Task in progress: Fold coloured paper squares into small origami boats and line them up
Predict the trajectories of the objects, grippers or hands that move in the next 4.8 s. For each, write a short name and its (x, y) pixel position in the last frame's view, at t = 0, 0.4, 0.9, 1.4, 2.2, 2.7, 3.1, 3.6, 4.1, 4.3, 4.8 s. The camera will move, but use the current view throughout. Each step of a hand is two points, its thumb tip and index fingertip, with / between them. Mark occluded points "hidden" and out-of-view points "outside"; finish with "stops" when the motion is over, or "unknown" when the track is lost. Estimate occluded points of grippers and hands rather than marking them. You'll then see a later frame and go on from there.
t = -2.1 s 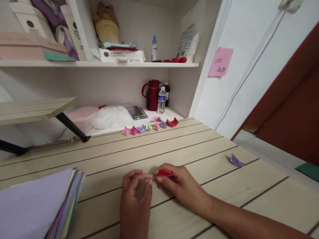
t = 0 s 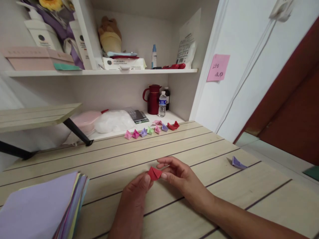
red folded origami paper: (155, 173) (154, 173) (156, 174) (157, 178) (156, 179) (156, 178) (154, 181) (154, 178) (159, 178) (159, 177) (157, 177)
left hand: (153, 176)/(155, 170) (151, 174)/(154, 169) (153, 176)/(157, 173) (151, 175)/(154, 179) (153, 177)/(160, 175) (152, 175)/(160, 180) (153, 177)/(159, 177) (153, 177)/(156, 177) (161, 182)/(160, 180) (160, 181)/(160, 179) (156, 176)/(158, 174)
right hand: (161, 174)/(158, 163) (162, 176)/(158, 167) (162, 179)/(158, 167) (162, 176)/(162, 171) (160, 178)/(159, 174) (159, 177)/(159, 176) (158, 183)/(156, 178) (161, 182)/(157, 172) (164, 188)/(155, 170) (165, 189)/(156, 173) (164, 185)/(156, 172)

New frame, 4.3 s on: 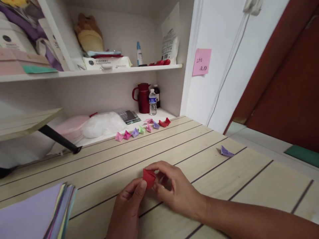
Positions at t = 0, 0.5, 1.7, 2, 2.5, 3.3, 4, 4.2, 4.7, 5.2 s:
red folded origami paper: (149, 177) (146, 178) (148, 178) (147, 177) (147, 175) (150, 179) (152, 185) (152, 188) stops
left hand: (149, 182)/(150, 180) (145, 177)/(147, 175) (149, 180)/(149, 176) (146, 180)/(148, 176) (146, 180)/(147, 176) (149, 181)/(150, 184) (151, 186)/(150, 183) (151, 187)/(151, 186) stops
right hand: (155, 189)/(145, 174) (155, 185)/(145, 173) (157, 179)/(150, 176) (157, 178)/(149, 171) (156, 179)/(150, 170) (158, 176)/(153, 177) (155, 181)/(155, 185) (154, 186)/(154, 189) (156, 186)/(154, 191) (154, 187)/(150, 183)

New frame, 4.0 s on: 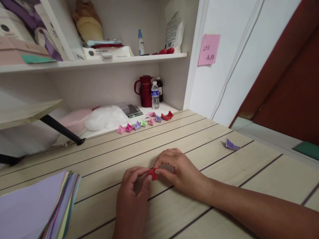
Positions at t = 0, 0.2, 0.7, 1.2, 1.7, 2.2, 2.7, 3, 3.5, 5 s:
red folded origami paper: (153, 174) (153, 177) (153, 177) (153, 179) (152, 178) (153, 164) (146, 169) (144, 171) (138, 171) (140, 173)
left hand: (152, 175)/(151, 172) (152, 176)/(152, 176) (152, 177)/(154, 177) (150, 177)/(153, 178) (150, 178)/(154, 179) (143, 171)/(147, 172) (139, 169)/(149, 168) (144, 171)/(149, 173) (135, 168)/(141, 174) (136, 169)/(144, 168)
right hand: (156, 170)/(156, 175) (155, 175)/(155, 178) (157, 176)/(154, 180) (154, 176)/(151, 173) (156, 176)/(153, 178) (155, 158)/(157, 161) (153, 167)/(153, 170) (151, 173)/(150, 174) (151, 150)/(147, 152) (150, 175)/(142, 169)

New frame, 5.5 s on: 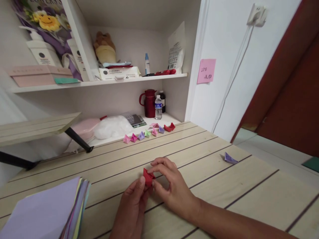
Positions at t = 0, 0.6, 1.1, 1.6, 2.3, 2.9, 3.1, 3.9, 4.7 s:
right hand: (156, 181)/(149, 175) (156, 180)/(152, 178) (156, 181)/(152, 180) (158, 181)/(151, 178) (159, 180)/(154, 180) (157, 183)/(150, 179) (155, 184)/(149, 178) (158, 180)/(149, 174) (159, 182)/(153, 182)

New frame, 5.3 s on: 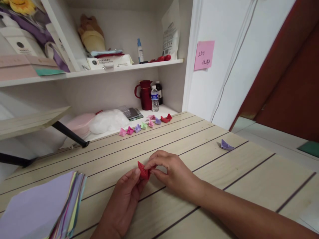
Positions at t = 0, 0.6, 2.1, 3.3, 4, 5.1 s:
red folded origami paper: (144, 171) (145, 171) (146, 222) (147, 172) (152, 170) (151, 169)
left hand: (141, 167)/(147, 170) (144, 169)/(149, 173) (127, 168)/(132, 167) (146, 174)/(144, 167) (149, 173)/(149, 175) (149, 174)/(150, 179)
right hand: (155, 171)/(145, 173) (154, 174)/(150, 176) (148, 215)/(151, 214) (149, 180)/(148, 169) (151, 174)/(158, 179) (154, 173)/(147, 162)

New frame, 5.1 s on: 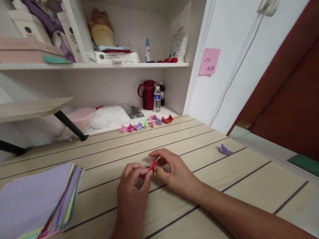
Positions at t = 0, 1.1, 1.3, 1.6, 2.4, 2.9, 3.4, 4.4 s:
red folded origami paper: (153, 166) (150, 162) (156, 152) (153, 156) (147, 166) (143, 164) (146, 164) (149, 166)
left hand: (151, 171)/(151, 175) (139, 162)/(140, 164) (135, 162)/(140, 163) (143, 164)/(148, 165) (144, 165)/(152, 160) (139, 163)/(146, 164) (143, 164)/(151, 161) (147, 167)/(154, 166)
right hand: (156, 169)/(149, 158) (152, 163)/(155, 165) (158, 153)/(159, 157) (155, 156)/(155, 160) (157, 164)/(149, 168) (152, 161)/(150, 152) (150, 174)/(145, 158) (155, 168)/(146, 158)

